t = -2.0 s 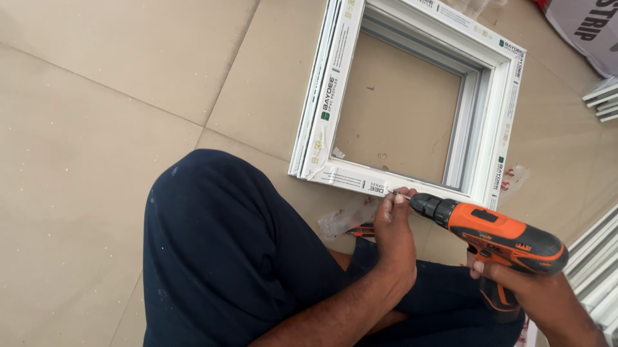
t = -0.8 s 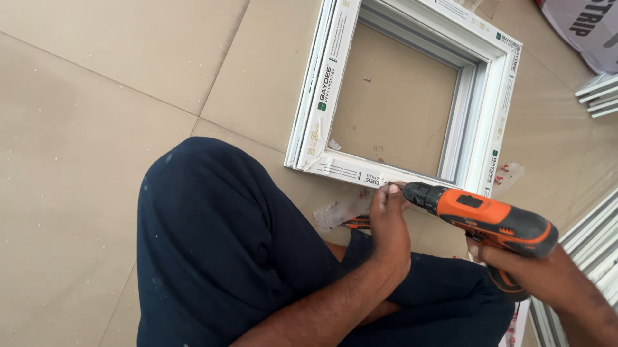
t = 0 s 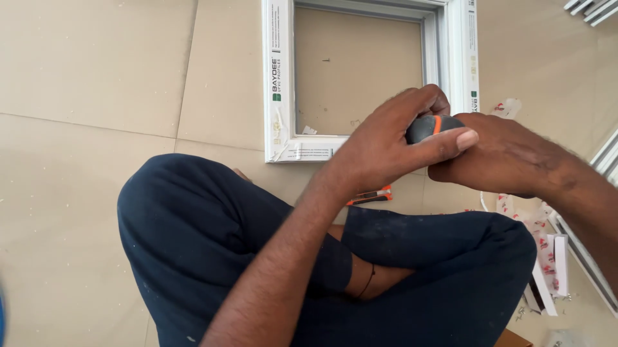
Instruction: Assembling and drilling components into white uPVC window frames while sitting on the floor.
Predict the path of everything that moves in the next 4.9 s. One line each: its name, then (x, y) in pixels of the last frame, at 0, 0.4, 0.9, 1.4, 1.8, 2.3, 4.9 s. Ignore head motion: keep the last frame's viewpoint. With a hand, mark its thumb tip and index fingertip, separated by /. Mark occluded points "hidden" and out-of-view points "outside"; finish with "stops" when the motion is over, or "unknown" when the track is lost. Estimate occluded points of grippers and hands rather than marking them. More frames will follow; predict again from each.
orange and black cordless drill: (435, 133) (429, 140) (426, 139) (423, 142) (420, 142) (416, 143) hidden
white uPVC window sash: (372, 67) (372, 67) (372, 67) (372, 67) (372, 67) (372, 67) (391, 69)
left hand: (474, 135)/(445, 126) (463, 148)/(434, 141) (461, 141)/(426, 141) (458, 145)/(424, 142) (455, 146)/(421, 142) (449, 148)/(418, 143) (357, 146)/(368, 125)
right hand: (434, 170)/(459, 174) (429, 177)/(452, 179) (427, 177)/(446, 178) (426, 180)/(443, 176) (423, 181)/(440, 176) (422, 178)/(440, 176) (547, 194)/(527, 175)

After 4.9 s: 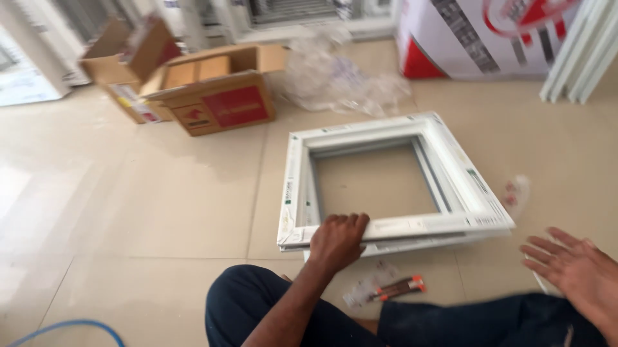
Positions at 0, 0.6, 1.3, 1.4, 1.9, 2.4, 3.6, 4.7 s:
white uPVC window sash: (381, 178) (417, 171) (395, 176) (394, 178) (383, 186) (400, 185) (401, 177) (391, 180)
left hand: (356, 240)/(357, 223) (320, 186)/(316, 172) (315, 199)/(325, 195) (313, 202)/(323, 196) (309, 200)/(315, 192) (310, 197)/(317, 196) (301, 190)/(327, 192) (302, 204)/(327, 204)
right hand: (567, 246)/(549, 233) (506, 206)/(481, 192) (417, 226)/(425, 207) (417, 226)/(426, 207) (425, 231)/(422, 215) (422, 223)/(415, 211) (427, 217)/(418, 204) (412, 258)/(401, 223)

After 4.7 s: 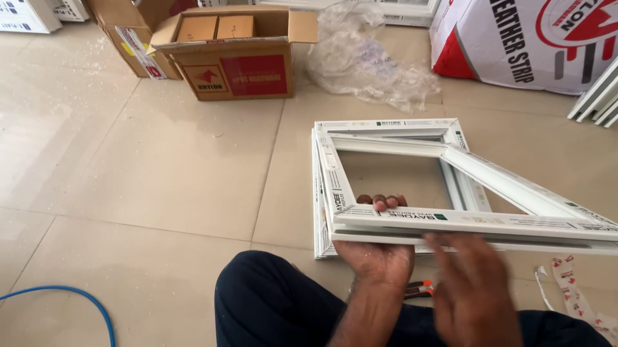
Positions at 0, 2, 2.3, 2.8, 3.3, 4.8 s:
white uPVC window sash: (439, 191) (390, 195) (391, 201) (393, 198) (392, 198) (383, 196)
left hand: (333, 204)/(364, 208) (346, 188)/(344, 196) (330, 216)/(326, 234) (327, 222)/(319, 236) (331, 220)/(324, 239) (330, 207)/(358, 218)
right hand: (451, 276)/(445, 238) outside outside outside outside (551, 272)/(568, 253)

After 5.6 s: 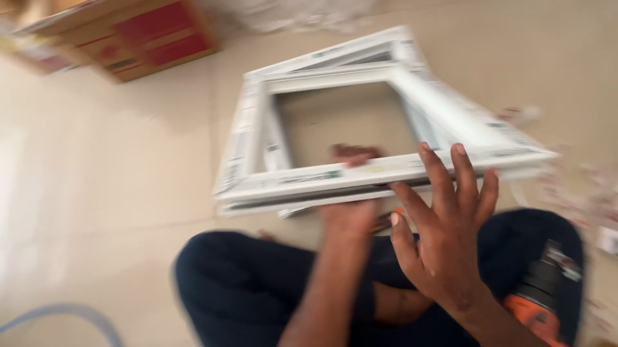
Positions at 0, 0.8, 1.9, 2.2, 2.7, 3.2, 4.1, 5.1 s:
white uPVC window sash: (357, 135) (329, 146) (354, 146) (348, 146) (351, 142) (357, 144) (340, 147) (296, 168)
small metal and red roller: (384, 186) (258, 204) hidden hidden hidden hidden hidden hidden
small metal and red roller: hidden hidden (553, 213) (524, 203) (504, 192) (498, 191) (450, 205) (413, 189)
left hand: (333, 157)/(342, 163) (287, 208)/(331, 174) (321, 164)/(331, 172) (321, 169)/(330, 175) (321, 169)/(331, 176) (321, 166)/(333, 175) (365, 165)/(386, 179) (324, 165)/(351, 177)
right hand: (396, 218)/(399, 187) (273, 249)/(272, 209) (569, 225)/(569, 213) (542, 204)/(543, 203) (529, 192)/(549, 192) (485, 213)/(517, 188) (460, 214)/(475, 202) (422, 212)/(418, 192)

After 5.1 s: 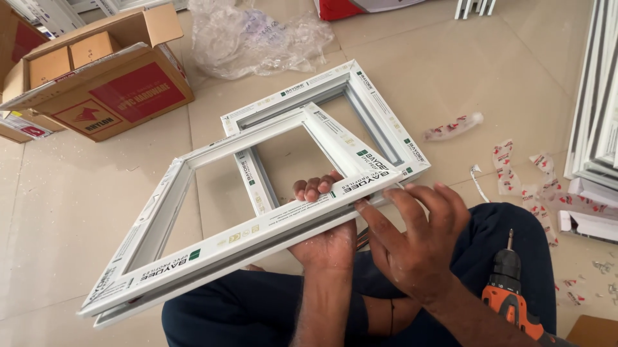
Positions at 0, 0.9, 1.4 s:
right hand: (369, 221)/(360, 204) (365, 230)/(354, 202) (406, 236)/(405, 202)

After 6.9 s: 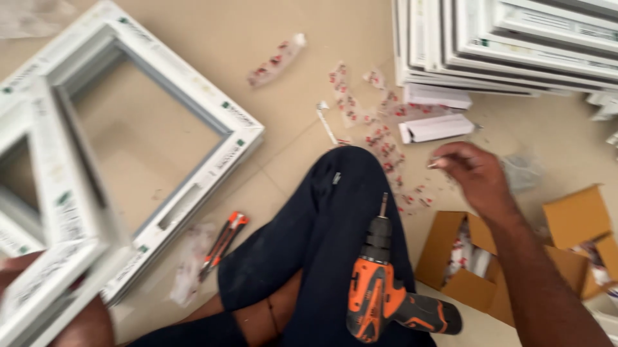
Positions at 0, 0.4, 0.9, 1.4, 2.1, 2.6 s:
white uPVC window sash: (29, 212) outside (54, 247) outside outside outside
small bunch of screws: (434, 164) (335, 188) (341, 178) stops
left hand: outside outside (46, 270)/(65, 303) outside outside outside/(6, 337)
right hand: (443, 158)/(439, 154) (346, 189)/(340, 182) (459, 167)/(458, 160) (395, 177)/(392, 163) (351, 171)/(353, 168) (405, 183)/(402, 176)

